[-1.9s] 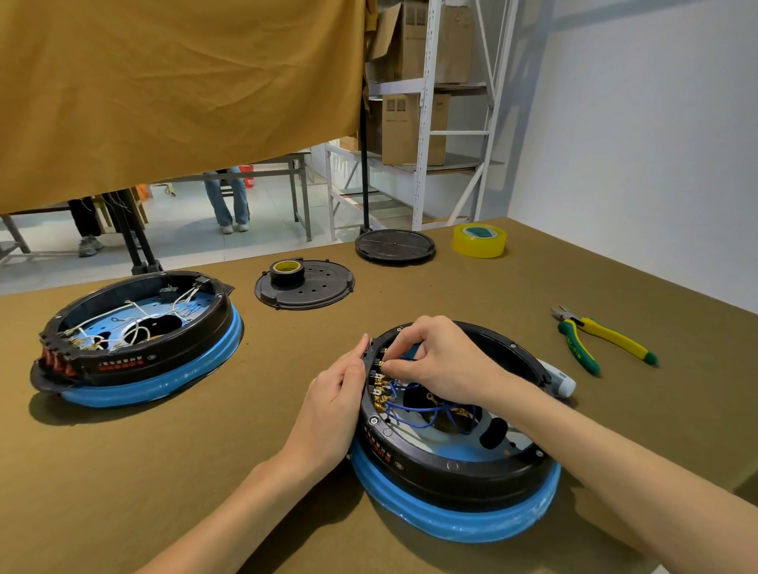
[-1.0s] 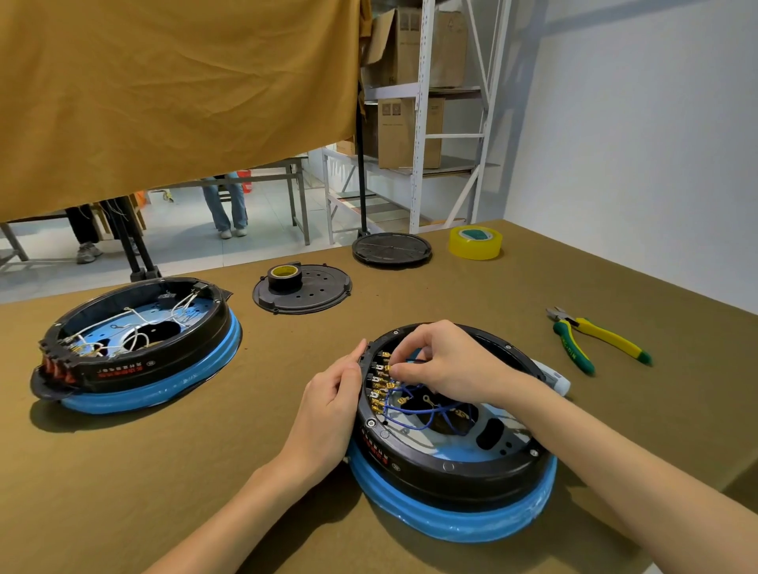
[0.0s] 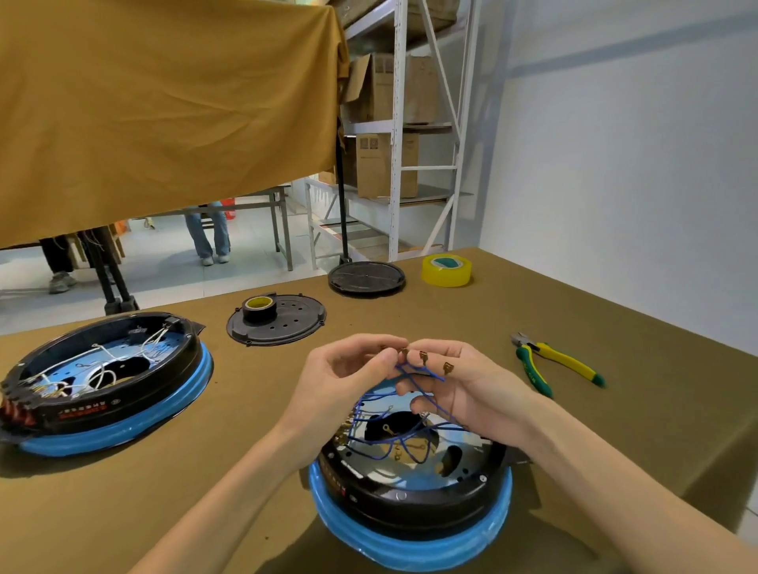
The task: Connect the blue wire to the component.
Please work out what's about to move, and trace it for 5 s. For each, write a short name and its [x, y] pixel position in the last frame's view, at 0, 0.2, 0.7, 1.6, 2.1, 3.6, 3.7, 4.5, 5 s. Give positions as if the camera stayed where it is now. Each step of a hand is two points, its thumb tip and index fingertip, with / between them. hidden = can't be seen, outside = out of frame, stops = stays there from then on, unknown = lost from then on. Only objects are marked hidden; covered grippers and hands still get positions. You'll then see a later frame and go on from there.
yellow and green cutting pliers: [541, 356] [541, 356] [545, 356] [432, 345] [434, 341] [432, 349] stops
blue wire with brass terminals: [417, 375] [433, 373] [412, 347] [360, 325] [358, 324] [354, 331] stops
left hand: [393, 357]/[405, 345] [414, 359]/[420, 353] [402, 340]/[401, 342] [377, 323]/[383, 317] [373, 322]/[378, 316] stops
right hand: [404, 358]/[386, 359] [416, 359]/[413, 360] [501, 350]/[536, 340] [422, 362]/[428, 316] [423, 361]/[437, 312] [424, 365]/[433, 323] stops

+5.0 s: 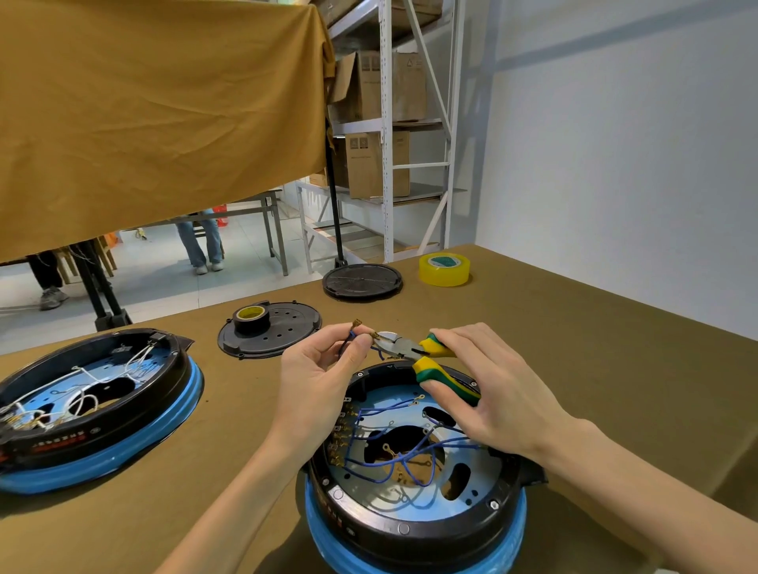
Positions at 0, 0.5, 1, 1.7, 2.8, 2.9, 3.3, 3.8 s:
yellow and green cutting pliers: [432, 360] [435, 360] [432, 359] [440, 351] [447, 354] [449, 354] [454, 355] [453, 361]
blue wire with brass terminals: [347, 342] [347, 343] [348, 344] [362, 355] [358, 356] [358, 355] [369, 343] [367, 360]
left hand: [365, 336]/[373, 324] [365, 337]/[374, 326] [366, 339]/[374, 327] [381, 344]/[395, 326] [376, 344]/[392, 325] [376, 344]/[389, 323] [372, 344]/[388, 325] [369, 346]/[387, 329]

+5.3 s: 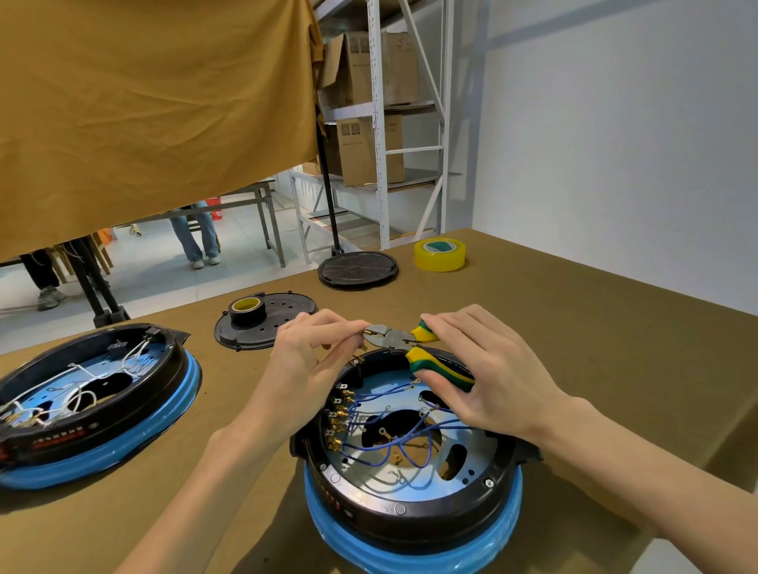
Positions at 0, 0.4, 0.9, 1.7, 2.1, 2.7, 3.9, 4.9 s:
yellow and green cutting pliers: [425, 347] [488, 310] [499, 343] stops
blue wire with brass terminals: [358, 353] [351, 338] [384, 337] [415, 376] [394, 385] [391, 386] [365, 388] [361, 417]
left hand: [358, 334]/[375, 320] [368, 340]/[378, 327] [369, 319]/[376, 311] [311, 357]/[328, 337] [323, 380]/[332, 369] [320, 378]/[330, 374] [323, 380]/[333, 372] [322, 380]/[329, 393]
right hand: [421, 367]/[427, 314] [475, 314]/[494, 303] [452, 301]/[452, 293] [368, 373]/[365, 387] [362, 385]/[366, 397] [356, 388]/[358, 398] [343, 397]/[349, 383] [345, 396]/[348, 402]

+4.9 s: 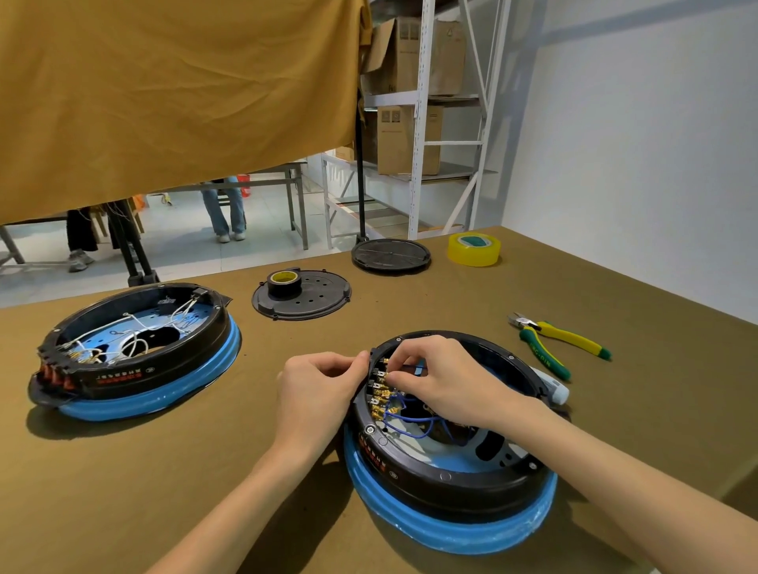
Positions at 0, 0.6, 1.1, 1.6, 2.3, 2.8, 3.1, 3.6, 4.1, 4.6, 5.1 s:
blue wire with brass terminals: [399, 392] [397, 395] [392, 398] [403, 371] [404, 407] [404, 405] [404, 405] [404, 405] [403, 407] [419, 406] [408, 392]
round black and blue housing with blue wiring: [451, 444] [451, 444] [452, 446] [454, 446] [457, 446] [460, 444] [459, 445] [462, 443] stops
left hand: [365, 352]/[371, 366] [361, 350]/[374, 366] [336, 350]/[364, 357] [346, 367]/[364, 359] [350, 371]/[366, 360] [352, 370]/[367, 359] [352, 372]/[366, 359] [349, 362]/[368, 355] [354, 365]/[368, 348] [359, 364]/[372, 350] [361, 365]/[374, 351]
right hand: [386, 371]/[387, 376] [382, 371]/[385, 374] [376, 368]/[377, 370] [380, 371]/[378, 371] [390, 389]/[390, 391] [394, 383]/[392, 387] [395, 383]/[391, 387] [396, 377]/[395, 384] [394, 376]/[394, 382] [406, 377]/[400, 380] [387, 395]/[387, 397]

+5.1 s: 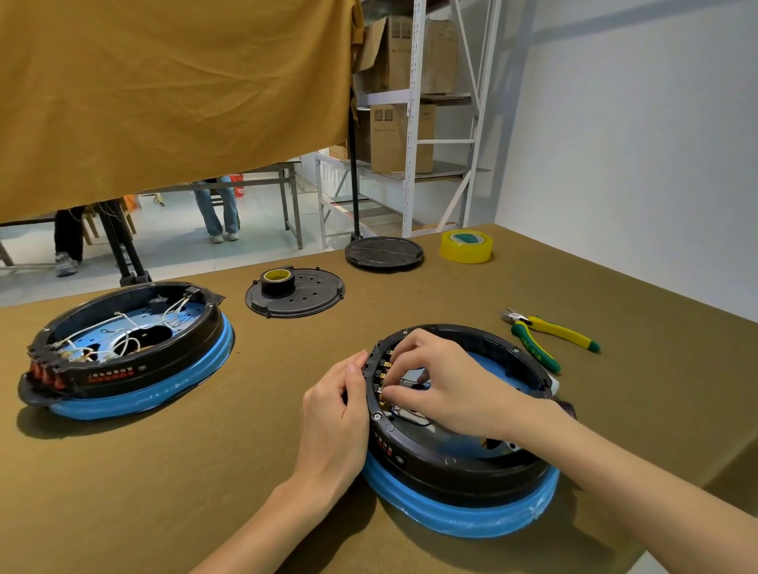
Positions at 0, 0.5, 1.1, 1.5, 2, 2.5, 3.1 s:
blue wire with brass terminals: [400, 386] [408, 383] [404, 384] [403, 387] [407, 385] [423, 361] [438, 365]
left hand: [354, 360]/[366, 346] [361, 372]/[361, 348] [365, 368]/[372, 360] [364, 375]/[371, 363] [368, 375]/[369, 357] [384, 374]/[384, 340] [380, 371]/[383, 337]
right hand: [379, 389]/[380, 391] [388, 386]/[388, 391] [382, 379]/[386, 385] [388, 382]/[387, 387] [387, 384]/[386, 386] [433, 357]/[432, 363] [454, 371]/[451, 378]

